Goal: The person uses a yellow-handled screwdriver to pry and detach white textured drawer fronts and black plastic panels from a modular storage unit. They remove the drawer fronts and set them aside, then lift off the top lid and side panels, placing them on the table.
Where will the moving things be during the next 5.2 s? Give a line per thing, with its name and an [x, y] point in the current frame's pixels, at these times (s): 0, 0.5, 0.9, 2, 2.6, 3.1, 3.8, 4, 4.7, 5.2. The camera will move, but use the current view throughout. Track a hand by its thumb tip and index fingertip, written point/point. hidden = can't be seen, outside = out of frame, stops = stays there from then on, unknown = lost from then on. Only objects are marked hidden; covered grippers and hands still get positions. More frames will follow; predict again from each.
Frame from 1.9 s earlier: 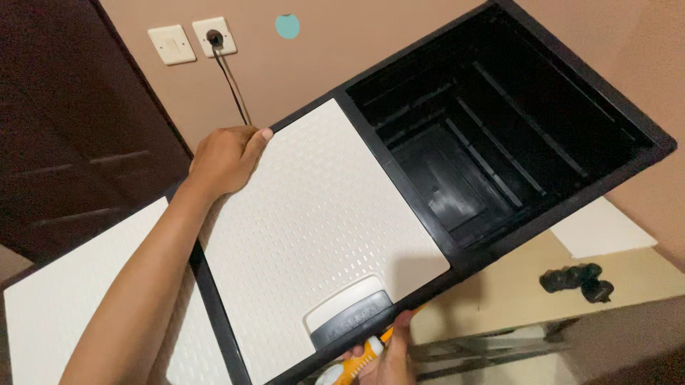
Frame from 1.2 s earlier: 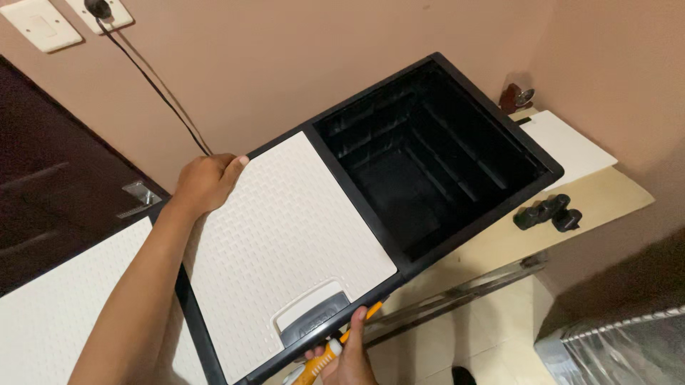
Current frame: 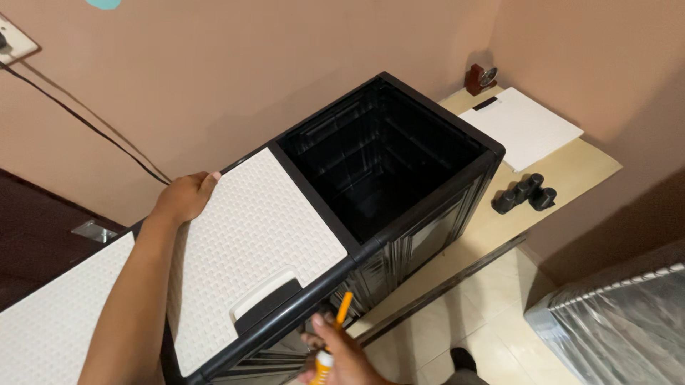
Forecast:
black plastic storage cabinet: [273, 273] [268, 261] [257, 251] [292, 221] [293, 228] [298, 249] [304, 263] [293, 262] [287, 267] [289, 272]
yellow and white screwdriver: [326, 353] [587, 207] [492, 159] [462, 190] [460, 197] [488, 194] [509, 254] [508, 251] [511, 234] [508, 233]
left hand: [214, 173]/[211, 178] [227, 194]/[200, 173] [265, 256]/[219, 237] [278, 288]/[229, 317] [278, 278]/[228, 302] [328, 256]/[303, 245] [451, 207]/[425, 185] [466, 177]/[442, 175] [463, 169]/[443, 180] [460, 170]/[443, 187]
right hand: [316, 321]/[322, 315] [580, 180]/[543, 184] [478, 139]/[463, 149] [441, 169]/[422, 176] [444, 173]/[424, 183] [488, 179]/[472, 178] [505, 237]/[481, 223] [498, 236]/[476, 219] [501, 221]/[473, 207] [500, 222]/[472, 209]

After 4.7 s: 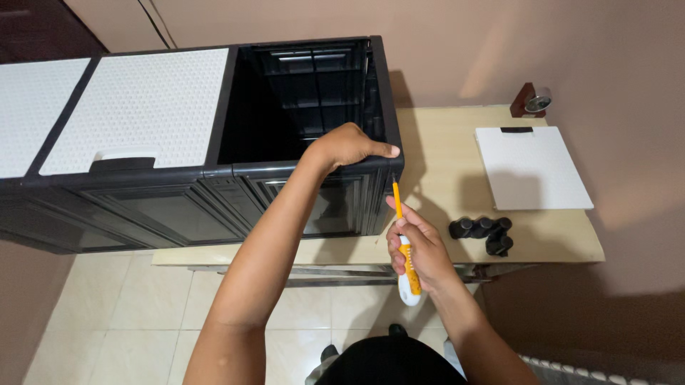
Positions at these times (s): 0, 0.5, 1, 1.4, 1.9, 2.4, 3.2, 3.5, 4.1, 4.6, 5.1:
black plastic storage cabinet: [161, 150] [159, 155] [167, 161] [171, 158] [159, 153] [154, 150] [151, 194] [155, 185] [173, 144] [189, 131] [189, 139]
yellow and white screwdriver: [405, 242] [407, 241] [403, 281] [396, 276] [410, 268] [404, 253] [404, 294] [406, 298] [406, 247] [408, 221] [424, 202]
left hand: [394, 155]/[378, 160] [392, 155]/[370, 165] [398, 163]/[368, 170] [385, 171]/[357, 163] [317, 172]/[281, 153] [300, 170]/[251, 170] [286, 164]/[239, 165] [297, 115]/[250, 119] [312, 47]/[274, 52] [299, 45]/[262, 54] [299, 40]/[260, 54]
right hand: [398, 223]/[389, 199] [402, 226]/[391, 202] [400, 270]/[395, 266] [393, 270]/[388, 260] [406, 267]/[400, 260] [399, 238]/[399, 239] [407, 269]/[402, 273] [404, 278]/[400, 286] [385, 246]/[399, 234] [387, 221]/[399, 216] [402, 205]/[408, 205]

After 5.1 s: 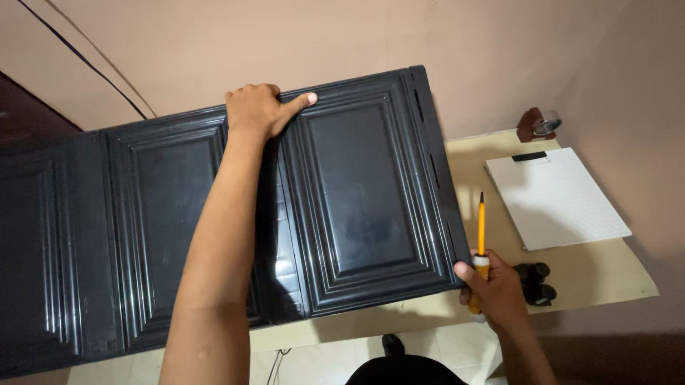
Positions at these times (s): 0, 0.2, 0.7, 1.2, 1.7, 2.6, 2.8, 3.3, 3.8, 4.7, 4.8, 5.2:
black plastic storage cabinet: [209, 225] [209, 221] [217, 217] [220, 236] [206, 222] stops
yellow and white screwdriver: [481, 260] [482, 268] [482, 264] [485, 260] [502, 267] [384, 301] [378, 259] [396, 230] [399, 214] [468, 194] [480, 190] [482, 193]
left hand: [318, 101]/[274, 117] [318, 101]/[277, 116] [319, 105]/[284, 112] [313, 121]/[282, 128] [377, 163]/[376, 122] [370, 305]/[369, 297] [348, 249]/[354, 252] [383, 207]/[381, 218] [395, 205]/[382, 188] [479, 189]/[465, 165] [495, 186]/[482, 155] [497, 189]/[488, 157]
right hand: [457, 266]/[461, 263] [457, 271]/[463, 264] [457, 268]/[459, 265] [460, 263]/[464, 267] [501, 290]/[489, 252] [441, 308]/[436, 296] [469, 276]/[475, 264] [462, 256]/[468, 227] stops

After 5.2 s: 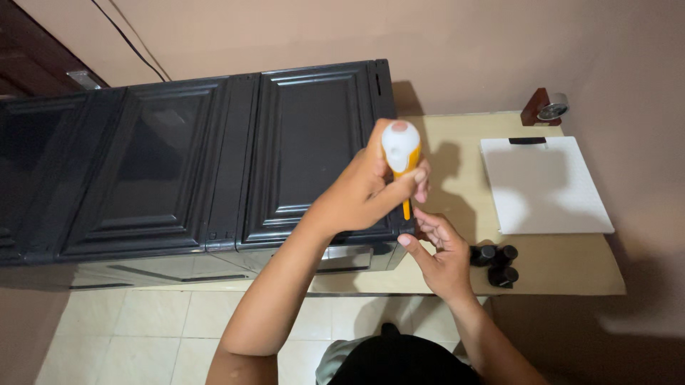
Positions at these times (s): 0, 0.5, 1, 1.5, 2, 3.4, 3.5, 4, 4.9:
yellow and white screwdriver: [404, 173] [359, 170] [366, 175] [369, 171] [368, 167] [352, 152] [355, 149] [346, 164] [401, 143]
left hand: [417, 171]/[413, 138] [373, 161]/[362, 140] [379, 166]/[368, 143] [385, 162]/[374, 141] [381, 156]/[373, 137] [364, 141]/[351, 124] [362, 138]/[351, 121] [351, 165]/[342, 137] [411, 149]/[402, 122]
right hand: [403, 239]/[414, 212] [403, 238]/[413, 210] [403, 238]/[413, 209] [393, 242]/[411, 219] [392, 244]/[408, 229] [389, 242]/[405, 229] stops

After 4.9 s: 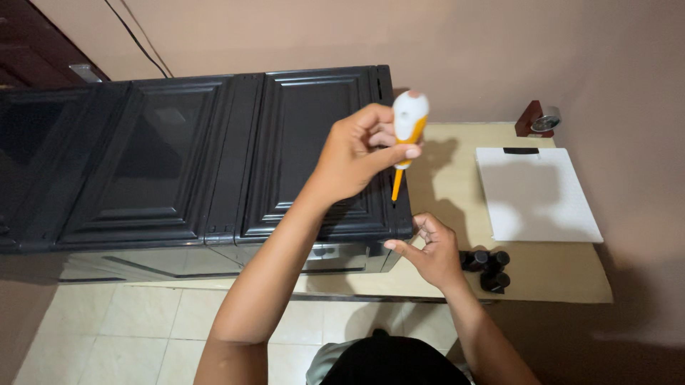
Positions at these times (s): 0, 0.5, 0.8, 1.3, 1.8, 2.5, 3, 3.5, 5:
black plastic storage cabinet: [171, 174] [171, 174] [171, 174] [171, 174] [171, 174] [171, 174] [171, 174] [178, 184] [185, 178]
yellow and white screwdriver: [405, 148] [427, 138] [432, 142] [433, 144] [325, 145] [369, 306] [431, 283] [416, 263] [406, 264]
left hand: [414, 154]/[407, 128] [439, 143]/[438, 117] [445, 150]/[440, 121] [450, 148]/[442, 119] [316, 127]/[318, 111] [358, 335]/[338, 310] [217, 284]/[175, 261] [116, 250]/[62, 233] [20, 257]/outside
right hand: [390, 244]/[401, 230] [393, 244]/[403, 229] [393, 244]/[404, 230] [395, 242]/[405, 227] [401, 243]/[412, 226] [411, 276]/[385, 276] [432, 258]/[430, 252] [400, 241]/[414, 231] [401, 249]/[404, 251]

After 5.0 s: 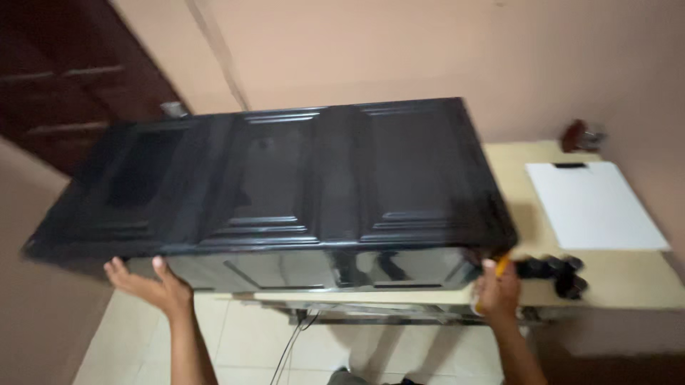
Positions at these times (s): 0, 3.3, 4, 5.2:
black plastic storage cabinet: [273, 198] [280, 193] [285, 199] [303, 181]
yellow and white screwdriver: [495, 278] [494, 110] [522, 109] [491, 288]
right hand: [489, 264]/[490, 266] [481, 113]/[506, 122] [492, 109]/[521, 125] [493, 286]/[486, 259]

